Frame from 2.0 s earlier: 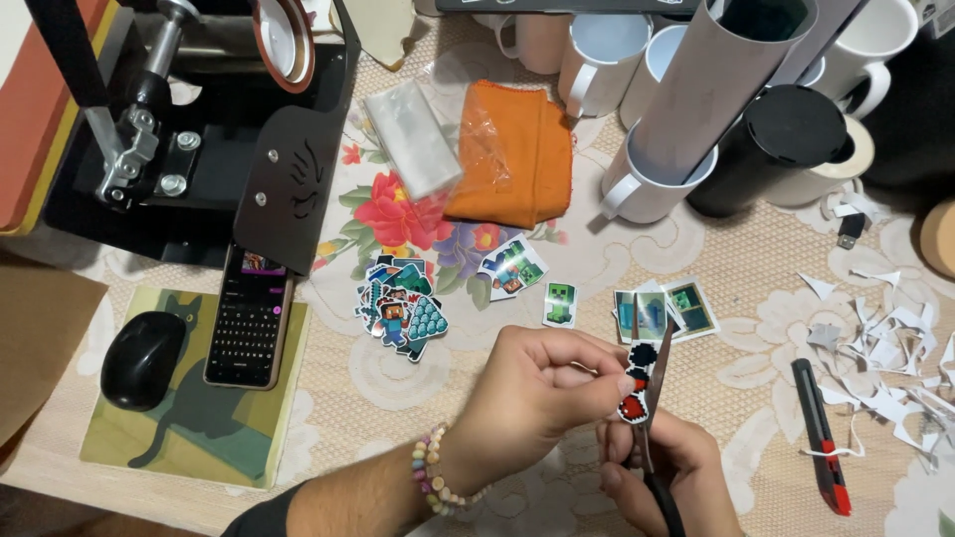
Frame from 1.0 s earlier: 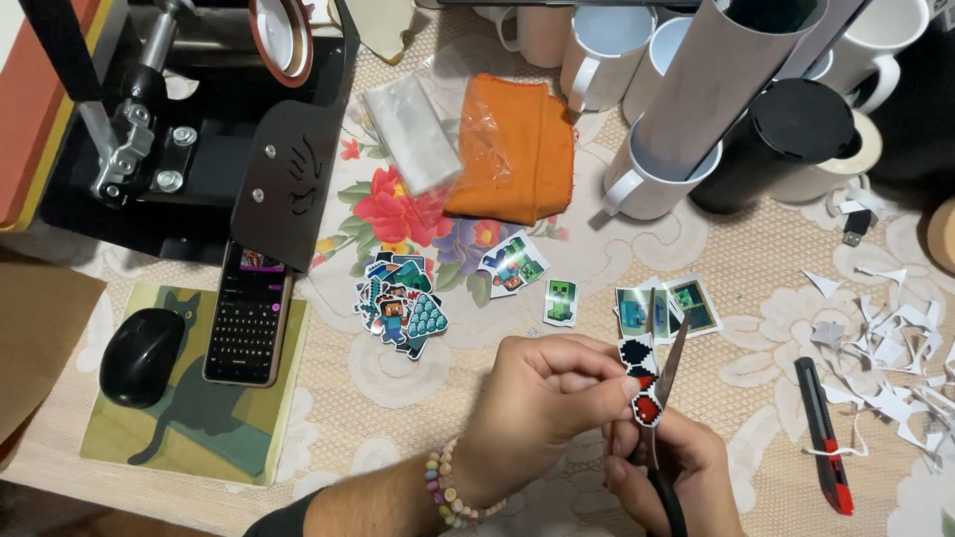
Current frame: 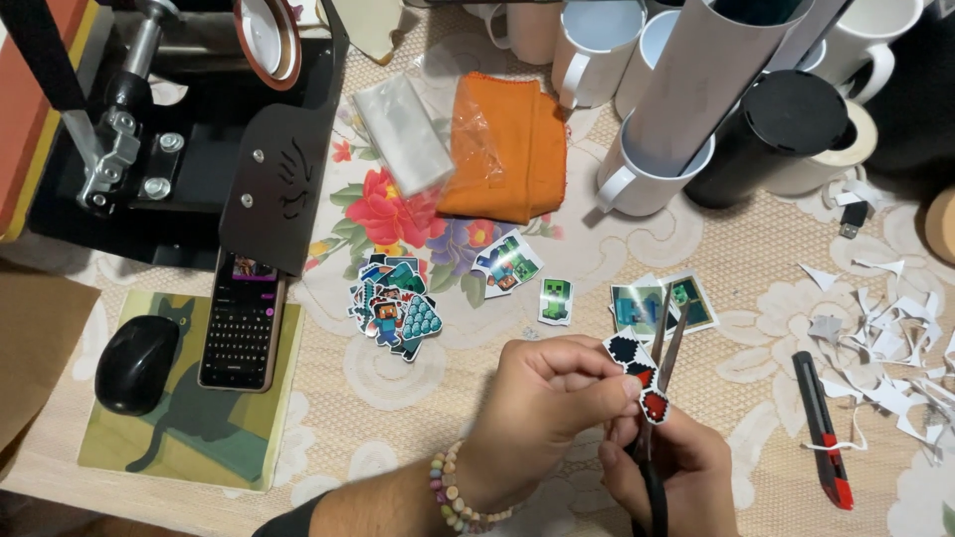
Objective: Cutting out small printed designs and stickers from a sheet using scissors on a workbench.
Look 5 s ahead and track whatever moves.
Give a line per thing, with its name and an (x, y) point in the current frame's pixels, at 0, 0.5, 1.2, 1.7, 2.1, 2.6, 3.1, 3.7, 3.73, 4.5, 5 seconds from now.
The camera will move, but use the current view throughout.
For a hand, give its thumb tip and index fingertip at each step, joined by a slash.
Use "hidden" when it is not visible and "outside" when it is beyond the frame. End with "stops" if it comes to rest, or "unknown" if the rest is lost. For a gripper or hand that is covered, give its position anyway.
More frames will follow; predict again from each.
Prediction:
black-handled scissors: (648, 422) (652, 423) (705, 391) (676, 377) (638, 405) (644, 413) (738, 400) (651, 442) (651, 439) (650, 424) (650, 422)
pixel hearts sticker: (639, 377) (641, 375) (626, 381) (615, 358) (622, 358) (637, 368) (573, 335) (635, 380) stops
left hand: (643, 389)/(628, 402) (639, 385)/(625, 392) (624, 395)/(598, 405) (600, 368)/(602, 366) (613, 361)/(604, 369) (625, 373)/(621, 382) (570, 342)/(570, 338) (623, 382)/(618, 382) (625, 385)/(618, 383) (634, 383)/(630, 395) (635, 382)/(630, 392)
right hand: (599, 446)/(618, 450) (604, 445)/(616, 438) (647, 405)/(664, 419) (616, 389)/(643, 398) (582, 437)/(609, 444) (591, 434)/(609, 436) (669, 409)/(690, 411) (600, 471)/(633, 476) (598, 469)/(629, 474) (599, 455)/(622, 464) (599, 451)/(622, 457)

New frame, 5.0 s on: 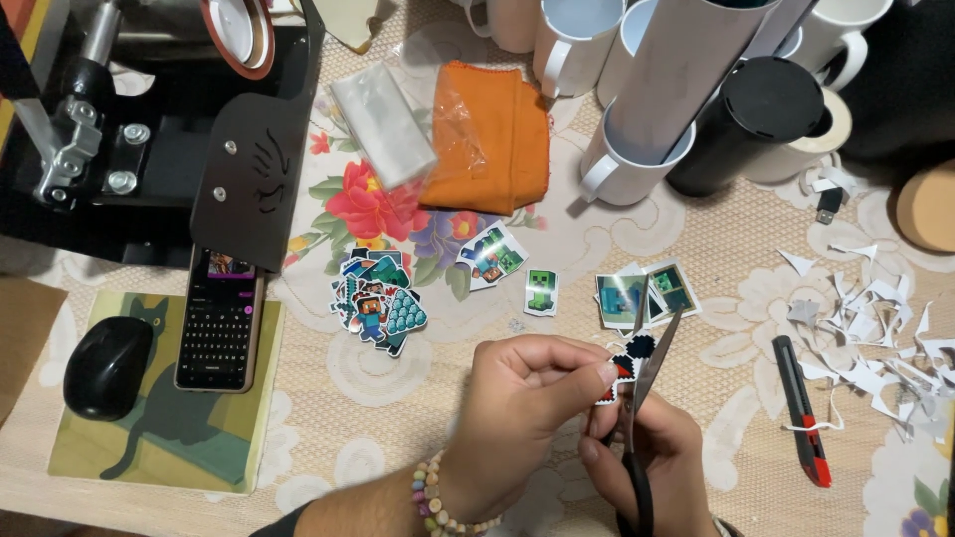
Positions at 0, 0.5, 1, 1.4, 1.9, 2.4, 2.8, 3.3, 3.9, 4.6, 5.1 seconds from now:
black-handled scissors: (631, 410) (629, 411) (629, 416) (627, 419) (628, 420) (630, 422) (633, 423) (635, 421) (656, 404) (639, 404) (636, 406)
pixel hearts sticker: (622, 367) (621, 370) (619, 377) (617, 388) (618, 393) (621, 399) (623, 402) (625, 403) (631, 390) (600, 391) (603, 389)
left hand: (615, 371)/(611, 380) (614, 373)/(607, 385) (622, 366)/(614, 376) (626, 378)/(612, 391) (626, 384)/(613, 397) (624, 390)/(615, 396) (627, 394)/(618, 402) (622, 395)/(626, 391) (627, 397)/(629, 361) (603, 367)/(606, 368) (605, 369)/(606, 361)
right hand: (581, 440)/(604, 445) (582, 438)/(609, 450) (582, 446)/(611, 455) (583, 450)/(605, 451) (583, 454)/(607, 457) (587, 454)/(613, 459) (589, 453)/(614, 457) (587, 451)/(607, 456) (611, 437)/(615, 443) (596, 440)/(605, 451) (590, 445)/(605, 452)

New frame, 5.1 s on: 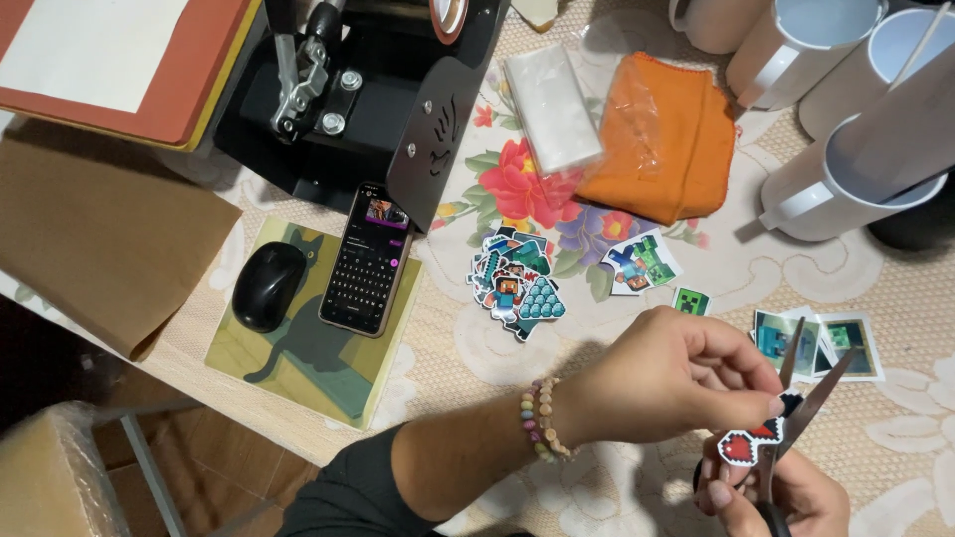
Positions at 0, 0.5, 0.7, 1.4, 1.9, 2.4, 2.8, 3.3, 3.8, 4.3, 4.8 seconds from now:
black-handled scissors: (771, 453) (752, 450) (753, 450) (744, 457) (738, 454) (748, 455) (752, 455) (754, 455) (754, 454) (748, 457) (758, 456)
pixel hearts sticker: (762, 428) (744, 425) (744, 425) (741, 415) (742, 428) (760, 435) (778, 439) (785, 441) (787, 444) (783, 445) (765, 425)
left hand: (773, 408)/(771, 398) (753, 405)/(746, 407) (758, 403)/(743, 408) (750, 393)/(736, 392) (755, 404)/(740, 406) (767, 408)/(751, 413) (775, 414)/(753, 424) (775, 419)/(757, 429) (776, 421)/(758, 432) (776, 419)/(758, 426) (759, 400)/(743, 393)
right hand: (707, 479)/(721, 491) (701, 479)/(711, 485) (699, 478)/(710, 486) (674, 487)/(700, 481) (677, 477)/(683, 456) (691, 478)/(695, 462) (691, 469)/(698, 455) (688, 465)/(699, 457) (684, 464)/(699, 455) (688, 462)/(695, 441) (694, 464)/(711, 466)

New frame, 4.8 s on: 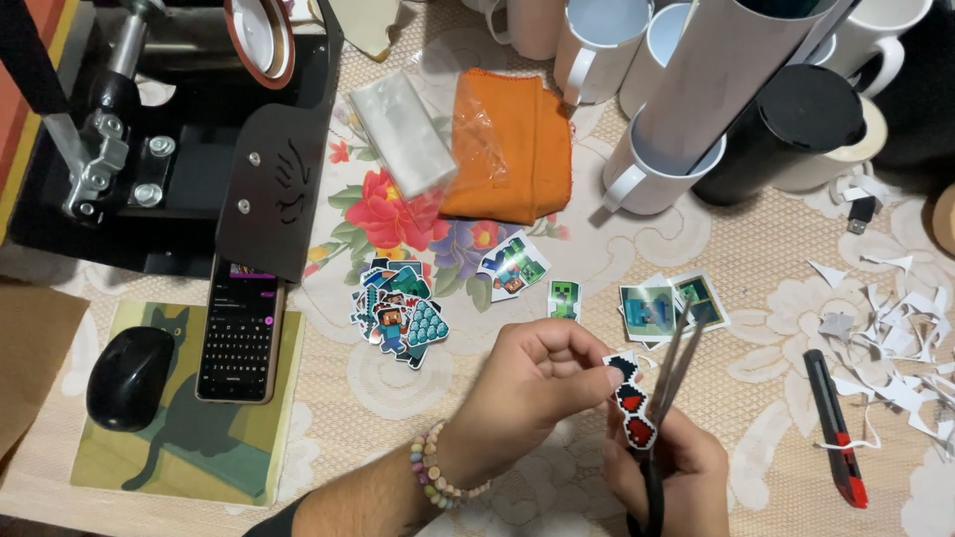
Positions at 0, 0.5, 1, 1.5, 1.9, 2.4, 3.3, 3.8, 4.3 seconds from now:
black-handled scissors: (654, 422) (639, 423) (627, 410) (631, 409) (630, 411) (629, 420) (632, 422) (633, 431) (686, 394)
pixel hearts sticker: (631, 400) (604, 386) (603, 391) (607, 397) (607, 399) (597, 400) (603, 410) (597, 408) (591, 416)
left hand: (621, 379)/(611, 374) (617, 361)/(626, 366) (619, 361)/(624, 372) (622, 362)/(626, 379) (625, 366)/(628, 388) (624, 369)/(621, 399) (634, 383)/(632, 403) (632, 385)/(630, 398) (635, 410)/(630, 408)
right hand: (603, 445)/(618, 443) (592, 450)/(611, 451) (581, 435)/(591, 422) (587, 437)/(591, 420) (586, 434)/(593, 425) (585, 446)/(604, 452) (585, 448)/(608, 456) (587, 458)/(620, 466) (618, 421)/(650, 423)

